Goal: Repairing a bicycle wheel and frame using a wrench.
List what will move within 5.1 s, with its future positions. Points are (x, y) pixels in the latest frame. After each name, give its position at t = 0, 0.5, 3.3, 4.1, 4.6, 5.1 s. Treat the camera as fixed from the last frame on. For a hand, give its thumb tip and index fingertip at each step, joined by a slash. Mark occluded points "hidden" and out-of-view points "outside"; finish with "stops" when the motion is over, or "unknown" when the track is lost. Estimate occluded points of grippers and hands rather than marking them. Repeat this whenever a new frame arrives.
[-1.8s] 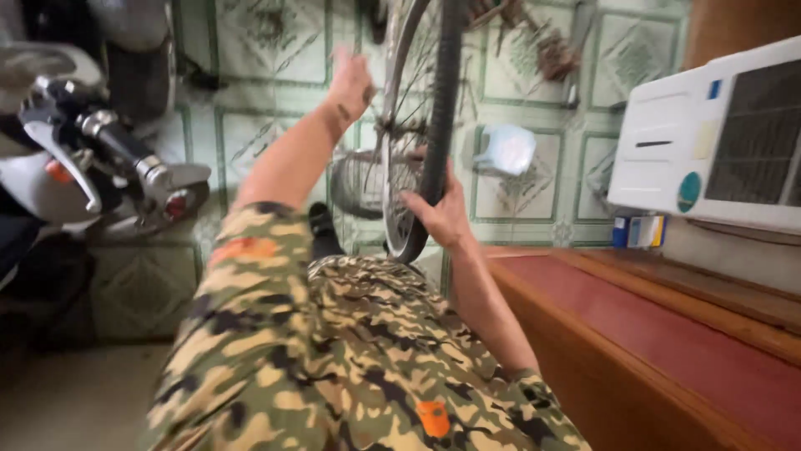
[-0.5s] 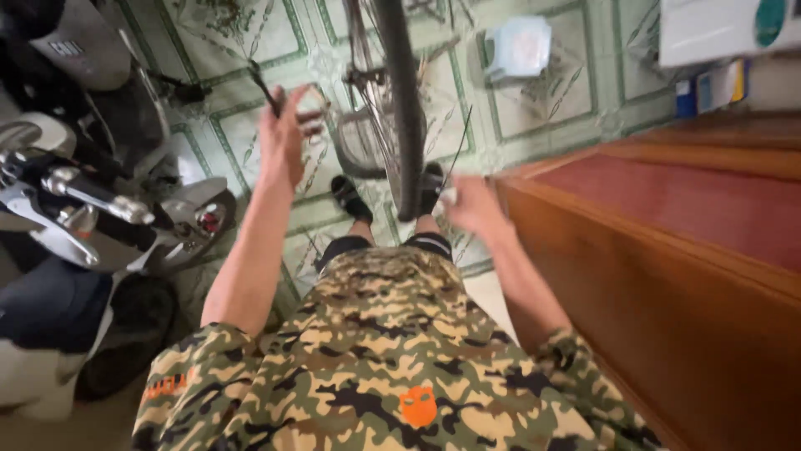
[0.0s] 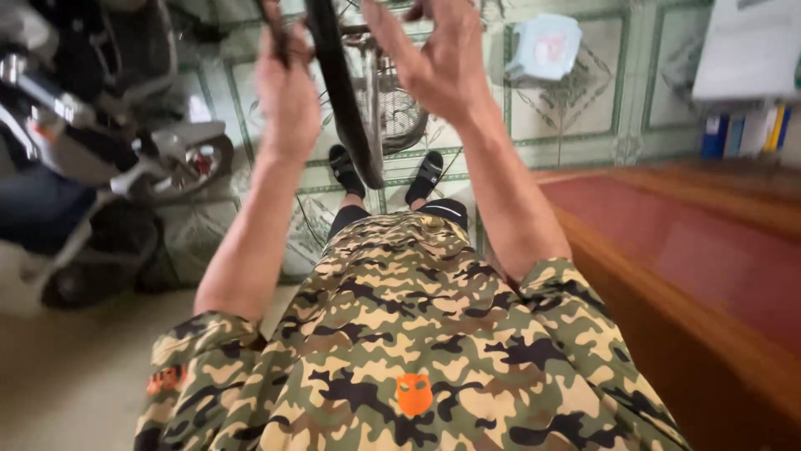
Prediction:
bicycle with black-tired front wheel: (348, 69) hidden (359, 87) (342, 78) (395, 43) (350, 31)
dark metal wrench: (275, 31) (295, 164) (263, 124) (252, 165) hidden hidden
left hand: (295, 45)/(286, 24) (310, 155)/(311, 150) (279, 131)/(280, 118) (268, 169)/(270, 160) (297, 112)/(303, 99) (355, 138)/(355, 119)

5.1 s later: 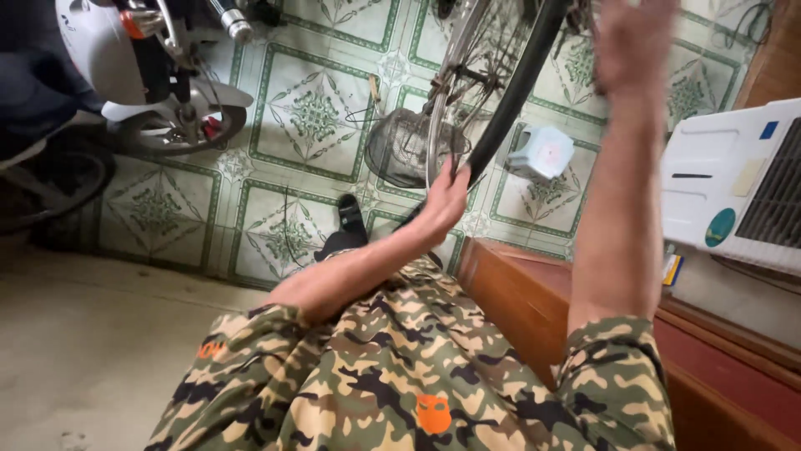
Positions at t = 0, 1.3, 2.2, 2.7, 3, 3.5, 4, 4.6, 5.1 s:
bicycle with black-tired front wheel: (488, 78) (490, 93) (487, 98) (487, 94) (487, 92) (512, 92) (508, 78) (498, 76) (498, 95)
dark metal wrench: hidden (358, 115) (417, 77) (416, 103) (379, 105) (488, 161) (551, 134) (486, 115) (487, 113)
left hand: (464, 161)/(458, 145) (383, 123)/(386, 118) (436, 91)/(429, 76) (441, 116)/(437, 106) (400, 118)/(397, 106) (489, 172)/(482, 111) (514, 140)/(482, 76) (513, 120)/(490, 88) (541, 57)/(520, 31)
right hand: outside (555, 8)/(551, 32) (504, 185)/(521, 169) unknown

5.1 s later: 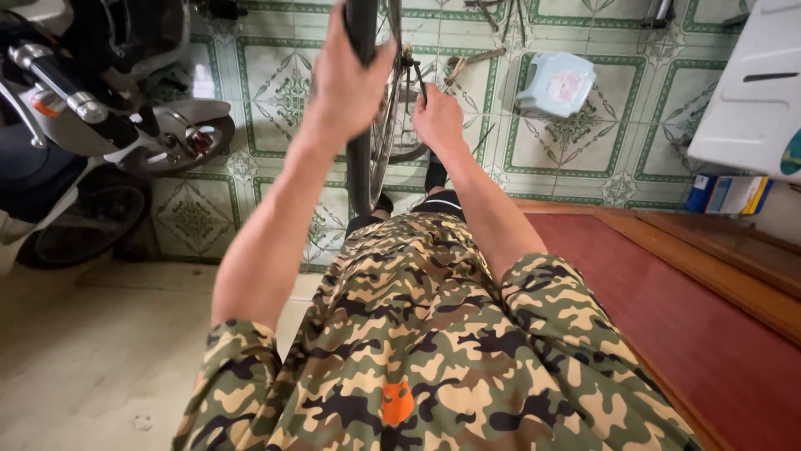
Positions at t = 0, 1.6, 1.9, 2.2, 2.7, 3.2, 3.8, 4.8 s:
bicycle with black-tired front wheel: (376, 88) (371, 94) (371, 92) (365, 87) (368, 79) (366, 72) (355, 39) (380, 84)
dark metal wrench: (421, 83) (408, 72) (423, 38) (413, 23) (416, 27) (414, 37) (402, 4) (469, 150)
left hand: (391, 41)/(359, 13) (391, 3)/(389, 31) (393, 8)/(390, 31) outside/(388, 18) outside/(376, 2) outside outside (356, 223)/(346, 200)
right hand: (420, 95)/(425, 89) (402, 78)/(421, 67) (408, 26)/(418, 43) outside/(414, 24) outside/(420, 8) outside/(417, 11) outside (452, 139)/(451, 148)

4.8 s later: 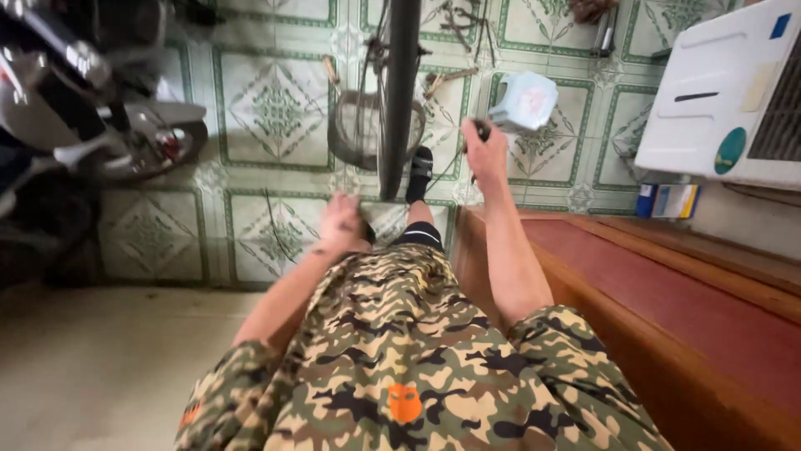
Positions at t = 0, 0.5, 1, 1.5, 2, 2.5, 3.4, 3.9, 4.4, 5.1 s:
bicycle with black-tired front wheel: (397, 69) (385, 69) (391, 72) (377, 97) (396, 77) (402, 73) (391, 95) (386, 83) (386, 58) (397, 52)
dark metal wrench: (482, 133) (447, 44) (433, 210) (439, 79) (406, 153) (448, 182) (411, 177) (383, 195) (409, 186) (443, 185)
left hand: (358, 219)/(348, 195) (278, 84)/(264, 77) (415, 94)/(378, 54) (300, 156)/(287, 148) (377, 3)/outside (438, 126)/(381, 66) (418, 125)/(353, 74) (406, 127)/(373, 93) (371, 207)/(353, 180) (388, 184)/(359, 142)
right hand: (466, 121)/(463, 133) (401, 52)/(437, 26) (413, 210)/(425, 192) (400, 82)/(424, 51) (379, 159)/(391, 151) (430, 187)/(440, 177) (397, 169)/(396, 176) (380, 172)/(375, 184) (394, 186)/(397, 193) (429, 184)/(433, 187)

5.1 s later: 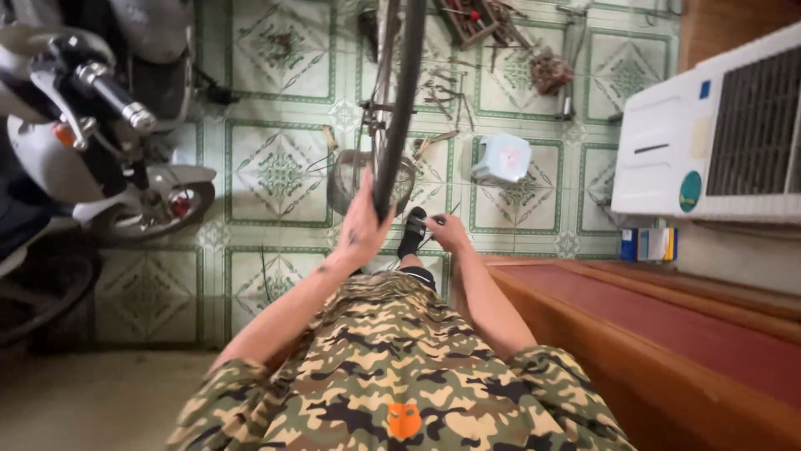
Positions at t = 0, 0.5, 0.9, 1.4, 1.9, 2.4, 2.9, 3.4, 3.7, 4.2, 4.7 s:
bicycle with black-tired front wheel: (393, 106) (399, 100) (395, 118) (389, 114) (392, 87) (396, 92) (395, 111) (362, 108) (347, 104) (333, 98) (365, 63)
dark metal wrench: (438, 220) (431, 204) (458, 238) (450, 209) (418, 156) (417, 145) hidden hidden hidden hidden (576, 133)
left hand: (390, 211)/(363, 176) (425, 92)/(374, 58) (402, 184)/(372, 150) (314, 168)/(292, 152) (405, 147)/(360, 110) (402, 147)/(384, 135) (407, 145)/(391, 131) (357, 137)/(337, 122) (338, 127)/(318, 115) (311, 162)/(278, 157) (354, 87)/(301, 55)
right hand: (426, 220)/(429, 224) (420, 205)/(424, 206) (445, 234)/(449, 238) (440, 206)/(445, 211) (409, 159)/(410, 158) (404, 150)/(410, 147) (375, 174)/(373, 194) (329, 176)/(321, 201) (308, 183)/(319, 214) (489, 146)/(491, 151) (569, 133)/(574, 142)

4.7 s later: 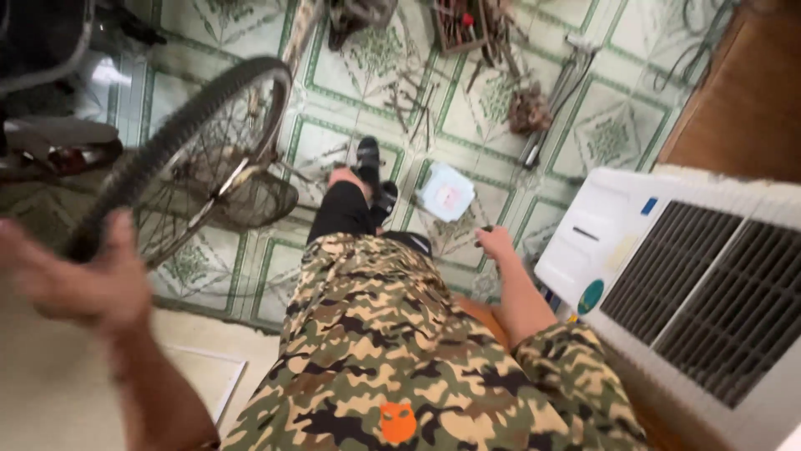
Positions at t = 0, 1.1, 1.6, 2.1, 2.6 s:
bicycle with black-tired front wheel: (200, 163) (185, 137) (185, 137) (185, 137) (154, 142)
dark metal wrench: (486, 231) (523, 135) (544, 77) (566, 15) outside
left hand: (137, 231)/(22, 230) outside (347, 67)/(325, 64) (344, 169)/(338, 175) (130, 248)/(144, 271)
right hand: (478, 229)/(481, 237) (511, 133)/(511, 143) (534, 96)/(544, 108) (550, 23)/(560, 29) outside

